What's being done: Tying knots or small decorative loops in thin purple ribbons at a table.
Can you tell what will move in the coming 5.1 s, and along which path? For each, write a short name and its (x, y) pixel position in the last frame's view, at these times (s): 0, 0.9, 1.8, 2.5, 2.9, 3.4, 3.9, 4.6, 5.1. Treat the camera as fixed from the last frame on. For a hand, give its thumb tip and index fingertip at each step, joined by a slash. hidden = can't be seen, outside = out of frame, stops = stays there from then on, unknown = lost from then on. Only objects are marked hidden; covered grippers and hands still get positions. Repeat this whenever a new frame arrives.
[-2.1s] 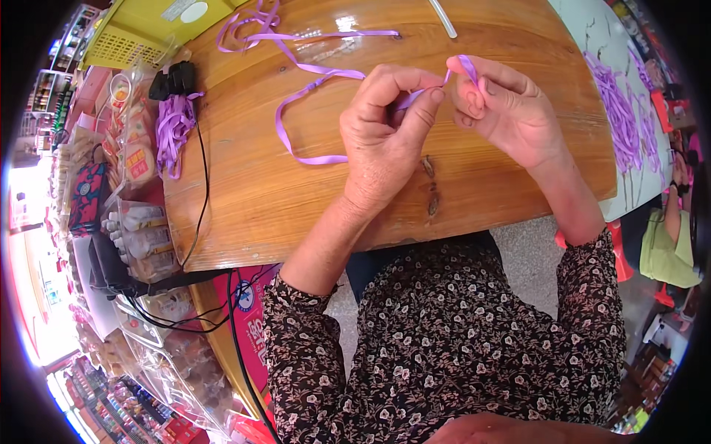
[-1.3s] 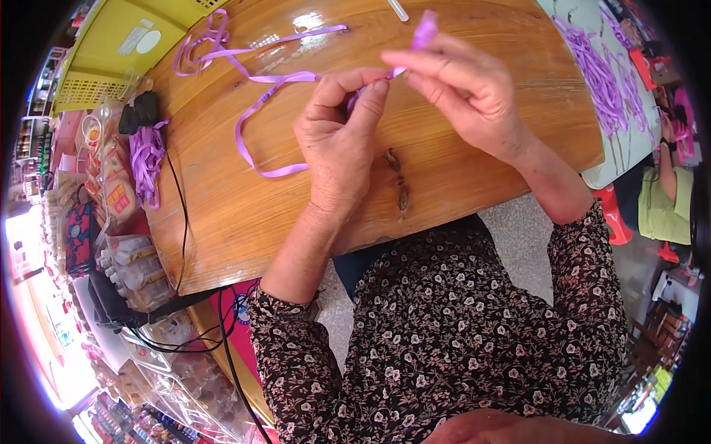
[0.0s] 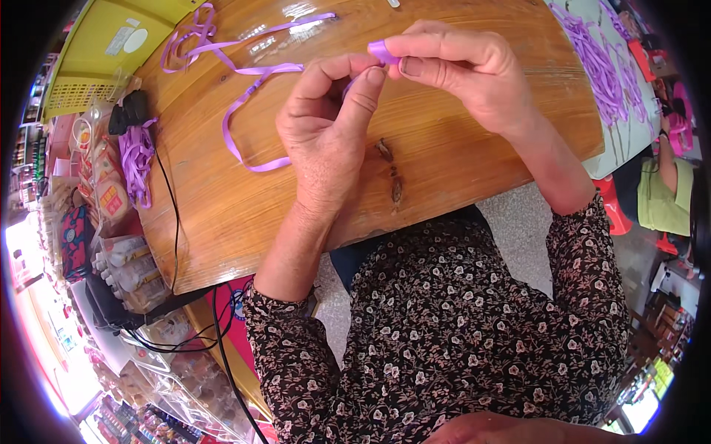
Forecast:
thin purple ribbon with clasp: (375, 53) (378, 66) (373, 69) (376, 66) (385, 60) (385, 68) (390, 70) (397, 78) (395, 76)
left hand: (379, 77)/(374, 64) (369, 76)/(373, 68) (375, 74)/(369, 73) (373, 74)/(371, 71) (374, 74)/(384, 64) (377, 79)/(378, 67) (386, 80)/(382, 71) (382, 72)/(391, 80) (375, 80)/(384, 82)
right hand: (407, 71)/(382, 51) (399, 69)/(385, 54) (411, 63)/(400, 37) (398, 65)/(396, 63) (402, 62)/(395, 56) (415, 76)/(406, 59) (418, 81)/(419, 80) (415, 66)/(405, 54) (428, 61)/(415, 41)

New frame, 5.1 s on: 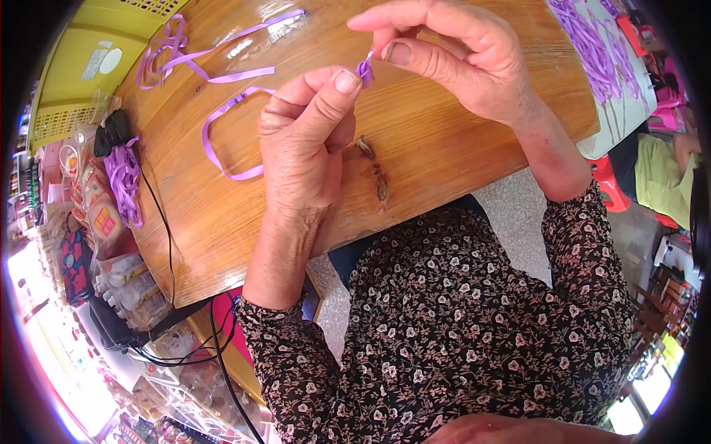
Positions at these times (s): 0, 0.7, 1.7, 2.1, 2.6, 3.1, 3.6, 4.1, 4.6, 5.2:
thin purple ribbon with clasp: (364, 71) (366, 67) (359, 59) (360, 62) (357, 48) (319, 173) (329, 111) (271, 184) (295, 34) (262, 168)
left hand: (345, 77)/(356, 77) (342, 77)/(355, 74) (329, 75)/(330, 68) (335, 76)/(338, 71) (342, 69)/(347, 66) (109, 238)/(104, 224) (108, 199)/(116, 185) (362, 55)/(331, 19) (275, 50)/(273, 39) (360, 34)/(372, 36)
right hand: (399, 50)/(382, 30) (403, 65)/(400, 60) (388, 50)/(381, 34) (392, 68)/(371, 34) (381, 67)/(356, 38) (414, 128)/(403, 126) (494, 53)/(480, 47) (384, 55)/(367, 43) (382, 11)/(367, 4) (390, 22)/(374, 8)

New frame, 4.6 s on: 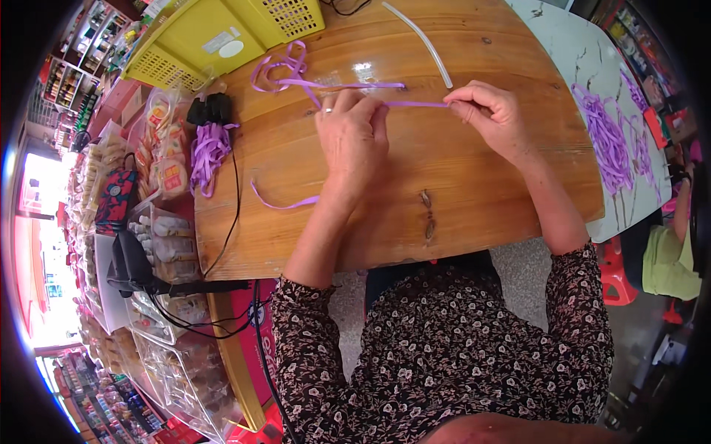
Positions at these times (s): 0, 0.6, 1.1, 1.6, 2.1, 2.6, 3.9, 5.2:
thin purple ribbon with clasp: (400, 104) (357, 185) (445, 119) (446, 122) (448, 116) (441, 113) (443, 125) (448, 122)
left hand: (383, 110)/(384, 102) (442, 119)/(448, 122) (433, 123)/(435, 120) (432, 120)/(429, 118) (438, 122)/(436, 119) (444, 127)/(443, 121) (441, 129)/(438, 127) (443, 129)/(441, 121)
right hand: (457, 106)/(449, 99) (462, 116)/(455, 105) (477, 110)/(467, 93) (470, 129)/(465, 120) (466, 129)/(450, 117) (454, 127)/(446, 113) (457, 123)/(455, 112) (467, 121)/(465, 118)

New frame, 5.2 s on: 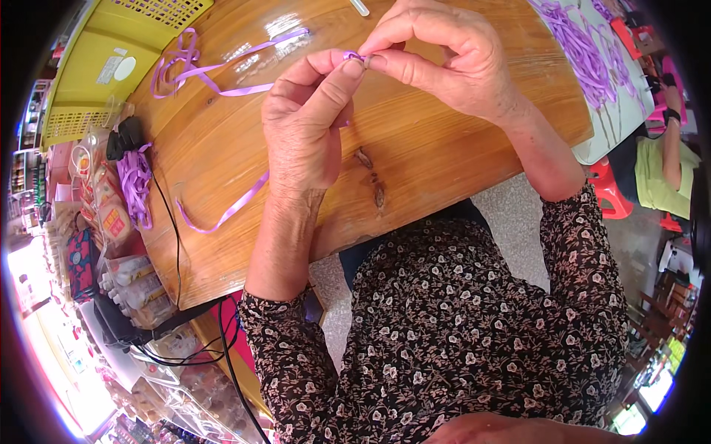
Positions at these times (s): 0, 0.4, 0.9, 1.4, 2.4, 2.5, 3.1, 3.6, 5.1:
thin purple ribbon with clasp: (353, 57) (367, 58) (371, 52) (368, 63) (290, 79) (290, 82) (294, 83) (287, 168) (292, 75)
left hand: (352, 68)/(348, 58) (362, 77)/(359, 57) (357, 67)/(356, 56) (356, 71)/(355, 65) (224, 169)/(222, 160) (224, 169)/(222, 161) (196, 181)/(198, 178) (204, 159)/(218, 132) (161, 229)/(157, 229)
right hand: (379, 46)/(372, 42) (393, 63)/(392, 58) (390, 39)/(376, 27) (390, 55)/(386, 50) outside outside (456, 3)/outside (299, 159)/(257, 136) outside

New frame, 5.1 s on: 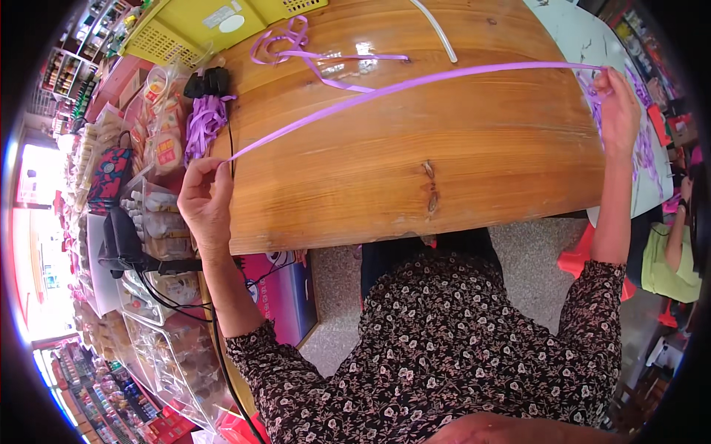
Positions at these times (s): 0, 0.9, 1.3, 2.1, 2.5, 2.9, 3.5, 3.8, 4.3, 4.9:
thin purple ribbon with clasp: (405, 84) (383, 109) (416, 142) (410, 144) (412, 143) (409, 145) (409, 144) (411, 144) (411, 138) (418, 145)
left hand: (227, 166)/(225, 163) (201, 151)/(207, 139) (306, 132)/(309, 113) (383, 128)/(382, 109) (392, 126)/(389, 113) (394, 130)/(390, 118) (391, 128)/(390, 120) (399, 132)/(398, 120) (400, 141)/(398, 134) (414, 151)/(407, 143)
right hand: (612, 76)/(604, 67) (602, 58)/(596, 41) (511, 70)/(499, 41) (426, 121)/(414, 99) (427, 123)/(415, 103) (423, 126)/(412, 104) (421, 125)/(415, 112) (424, 127)/(416, 110) (425, 139)/(421, 122) (433, 148)/(429, 126)

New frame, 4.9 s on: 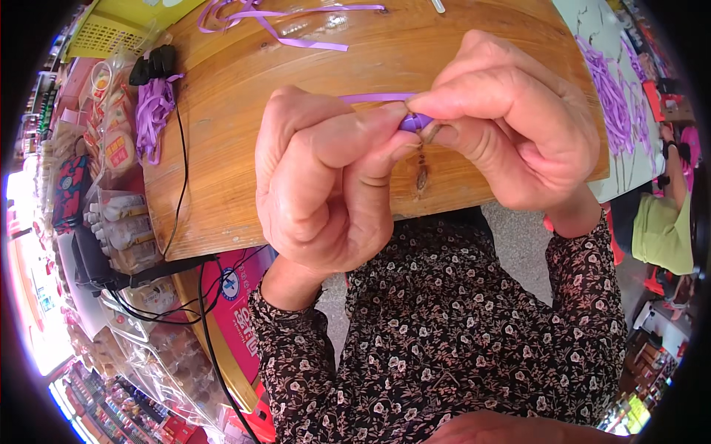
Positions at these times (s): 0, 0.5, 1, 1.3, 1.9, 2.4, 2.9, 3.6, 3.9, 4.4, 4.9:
thin purple ribbon with clasp: (413, 120) (410, 129) (398, 119) (404, 122) (414, 135) (419, 138) (443, 161) (418, 108) (427, 115) (522, 69) (604, 101)
thin purple ribbon, loosely tangled: (258, 14) (258, 14) (258, 14) (258, 14) (258, 14) (258, 14) (258, 14) (258, 14) (258, 14) (246, 1) outside
left hand: (407, 129)/(396, 118) (406, 134)/(396, 125) (390, 123)/(376, 117) (396, 127)/(384, 117) (414, 142)/(400, 127) (415, 147)/(401, 133) (439, 165)/(435, 154) (388, 114)/(391, 113) (409, 116)/(407, 109) (274, 24)/(274, 4) (433, 47)/(461, 34)
right hand: (436, 125)/(431, 92) (427, 138)/(426, 121) (415, 130)/(398, 113) (429, 132)/(421, 89) (425, 151)/(428, 129) (433, 150)/(437, 124) (450, 184)/(457, 161) (447, 127)/(443, 78) (440, 122)/(433, 101) (597, 50)/(590, 40) (585, 35)/(582, 19)

